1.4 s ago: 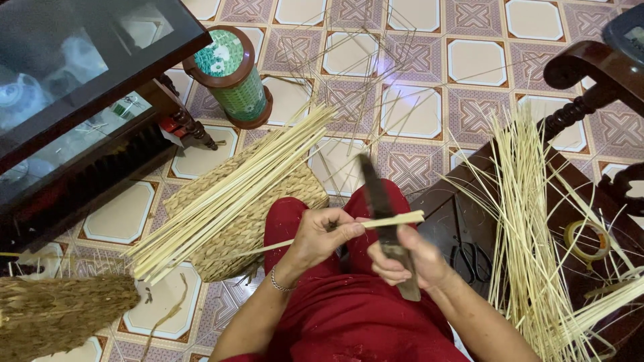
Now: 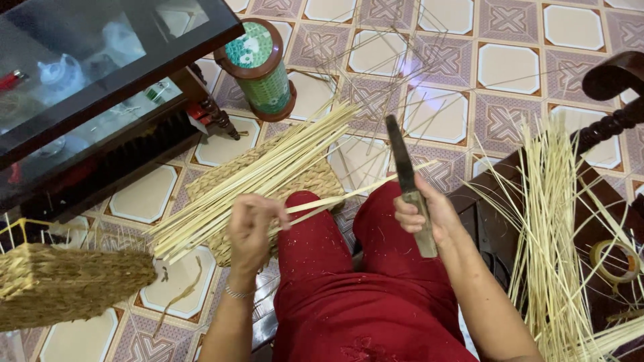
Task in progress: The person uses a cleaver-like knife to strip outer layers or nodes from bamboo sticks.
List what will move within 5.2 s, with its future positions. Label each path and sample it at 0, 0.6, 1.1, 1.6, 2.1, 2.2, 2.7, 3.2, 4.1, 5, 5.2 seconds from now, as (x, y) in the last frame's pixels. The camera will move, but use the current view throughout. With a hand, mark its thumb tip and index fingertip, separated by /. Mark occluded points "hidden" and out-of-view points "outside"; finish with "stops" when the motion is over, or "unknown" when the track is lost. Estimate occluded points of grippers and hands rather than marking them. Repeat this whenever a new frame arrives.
cleaver-like knife: (410, 186) (411, 175) (329, 200) (316, 191) (330, 168) (314, 174) (274, 159) (270, 170) (436, 78) (404, 188) (384, 192)
long pale bamboo strip: (302, 208) (293, 192) (290, 180) (242, 191) (148, 242) (143, 237) (114, 233) (268, 138) (263, 247) (304, 279) (304, 279)
long pale bamboo strip: hidden hidden hidden hidden hidden hidden hidden hidden hidden (186, 199) (173, 200)
left hand: (265, 203)/(271, 206) (220, 199)/(228, 198) (260, 192)/(245, 173) (277, 187)/(281, 188) (192, 225)/(198, 223) (201, 216)/(209, 213) (181, 221)/(194, 213) (283, 203)/(260, 183) (262, 263)/(262, 252) (214, 170)/(211, 164) (166, 199)/(166, 196)
right hand: (417, 173)/(409, 191) (423, 166)/(383, 164) (327, 189)/(317, 192) (314, 177)/(302, 181) (334, 156)/(326, 171) (316, 160)/(302, 172) (277, 169)/(278, 158) (287, 186)/(275, 158) (432, 95)/(449, 79) (410, 191)/(381, 177) (394, 187)/(362, 178)

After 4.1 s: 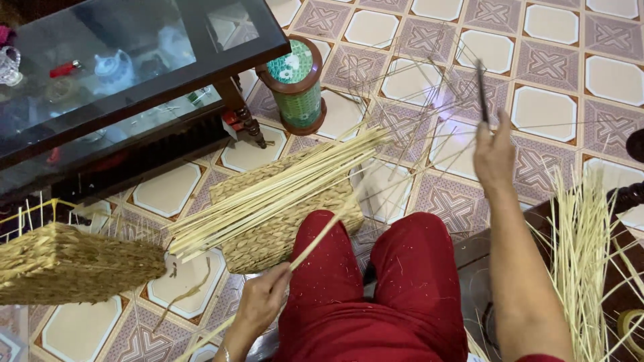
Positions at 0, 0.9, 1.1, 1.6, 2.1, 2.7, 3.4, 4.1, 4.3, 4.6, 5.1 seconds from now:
cleaver-like knife: (485, 111) (449, 223) (425, 223) (439, 220) (399, 241) (409, 263) (409, 269) (403, 272) (432, 273) (414, 281) (439, 278)
long pale bamboo strip: (297, 261) (361, 291) stops
long pale bamboo strip: hidden (236, 207) (219, 204) (225, 216) (320, 236) (309, 229) (313, 227) (320, 235) (333, 243) (338, 247) (364, 257)
left hand: (287, 274)/(287, 262) (265, 182)/(264, 175) (213, 203)/(214, 200) (223, 220)/(226, 214) (371, 233)/(368, 219) (376, 248)/(379, 238) (381, 257)/(386, 251) (386, 269)/(391, 255) (375, 266)/(378, 248) (376, 271)/(379, 266) (365, 265)/(368, 250)
right hand: (480, 127)/(499, 113) (457, 227)/(424, 207) (438, 220)/(402, 205) (457, 219)/(430, 221) (421, 242)/(378, 223) (434, 269)/(384, 239) (437, 281)/(385, 251) (428, 284)/(399, 276) (448, 293)/(404, 256) (437, 298)/(382, 261) (454, 298)/(413, 272)

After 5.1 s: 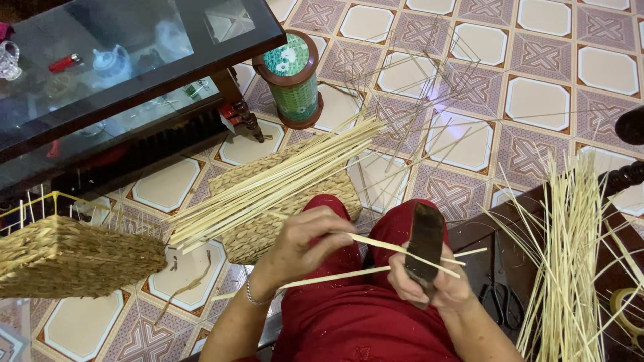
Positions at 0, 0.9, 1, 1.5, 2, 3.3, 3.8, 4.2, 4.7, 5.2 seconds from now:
cleaver-like knife: (424, 253) (405, 238) (384, 242) (384, 195) (435, 149) (401, 180) (518, 200) (606, 308) (588, 310) (470, 219)
long pale bamboo strip: (350, 275) (350, 275) (350, 275) (350, 275) (350, 275) (350, 275) (361, 274) (361, 269) (345, 227) (318, 232)
long pale bamboo strip: (352, 236) (392, 229) (413, 240) (388, 239) (430, 154) (404, 158) (505, 248) (589, 357) hidden hidden
left hand: (353, 244)/(356, 230) (355, 235)/(361, 228) (364, 237)/(369, 231) (349, 217)/(367, 224) (348, 240)/(354, 251) (372, 223)/(379, 221) (382, 247)/(383, 236) (379, 264)/(385, 256) (360, 226)/(357, 225) (322, 236)/(321, 235)
right hand: (437, 271)/(399, 249) (425, 252)/(379, 215) (409, 249)/(367, 221) (400, 215)/(395, 185) (435, 163)/(465, 130) (385, 192)/(386, 191) (496, 200)/(492, 194) (610, 330)/(607, 331) (566, 321)/(599, 324) (486, 221)/(459, 199)

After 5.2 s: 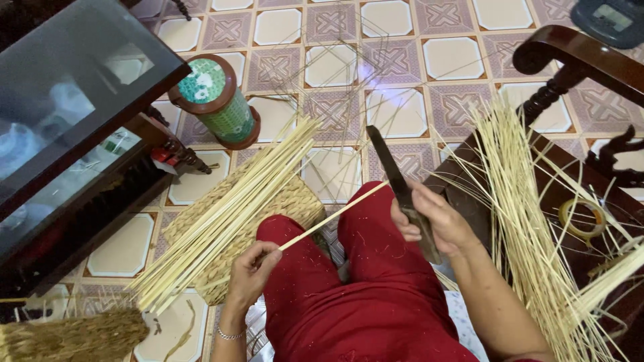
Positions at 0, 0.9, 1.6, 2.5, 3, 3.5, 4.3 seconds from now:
cleaver-like knife: (404, 195) (367, 238) (371, 246) stops
long pale bamboo strip: (272, 252) (263, 262) (238, 259) (236, 259) (237, 260) (235, 265) (236, 265)
left hand: (279, 254)/(279, 253) (335, 233)/(336, 231) (342, 242)/(343, 242) stops
right hand: (415, 193)/(391, 179) (386, 236)/(343, 225) (394, 241)/(348, 236) stops

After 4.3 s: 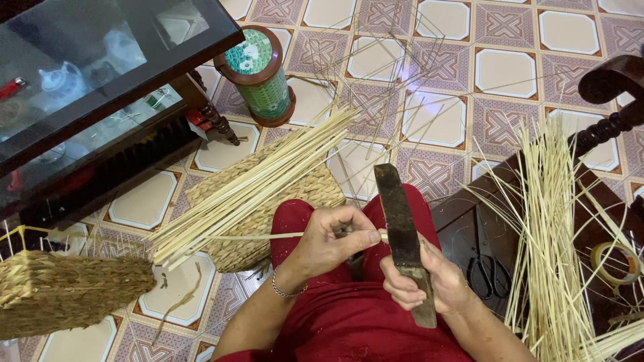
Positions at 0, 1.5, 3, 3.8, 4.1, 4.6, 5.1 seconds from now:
cleaver-like knife: (404, 244) (404, 241) (409, 217) (349, 230) (336, 226) (358, 207) (331, 232)
long pale bamboo strip: (270, 236) (288, 237) (338, 212) (367, 195) (377, 169) (413, 148) (361, 122)
left hand: (375, 236)/(372, 238) (367, 240)/(367, 237) (362, 230)/(355, 209) (397, 176)/(397, 172) (427, 143)/(423, 143) (372, 195)/(363, 167) (352, 144)/(347, 140)
right hand: (428, 247)/(383, 231) (427, 248)/(375, 229) (431, 217)/(390, 200) (350, 216)/(352, 241) (336, 211)/(343, 235) (357, 197)/(352, 216) (323, 216)/(313, 220)

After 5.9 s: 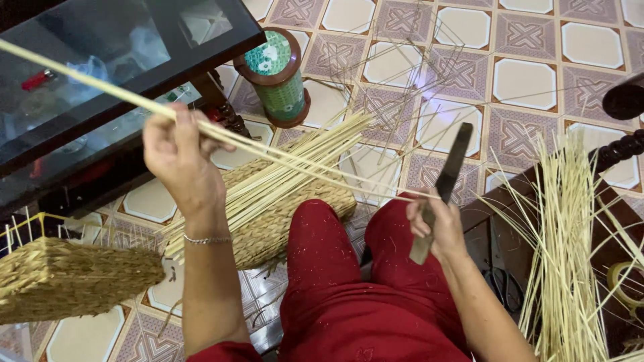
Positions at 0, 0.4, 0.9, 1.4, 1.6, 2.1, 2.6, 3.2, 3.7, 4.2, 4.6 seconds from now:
cleaver-like knife: (442, 193) (462, 209) (406, 226) (546, 264) (583, 286) (538, 243) (485, 207) (436, 214) (416, 255) (418, 269) (412, 268)
long pale bamboo strip: (216, 133) (217, 165) (249, 168) (280, 185) (268, 186) (246, 201) (235, 213) (263, 217) (281, 208) (291, 205) (293, 201)
thin pale bamboo strip: (226, 139) (227, 166) (260, 174) (534, 256) hidden hidden hidden hidden hidden hidden hidden
left hand: (181, 108)/(186, 107) (212, 159)/(212, 160) (262, 169)/(264, 167) (266, 175)/(266, 168) (252, 179)/(247, 173) (226, 195)/(220, 189) (219, 206)/(216, 199) (385, 228)/(383, 213) (384, 243)/(387, 235) (389, 253)/(394, 248) (391, 258)/(395, 250)
right hand: (428, 189)/(411, 198) (452, 209)/(431, 221) (402, 242)/(403, 233) (529, 260)/(531, 251) (570, 297)/(579, 298) (510, 251)/(504, 244) (445, 224)/(439, 217) (405, 230)/(400, 223) (442, 262)/(403, 236) (444, 276)/(408, 253) (437, 280)/(404, 256)

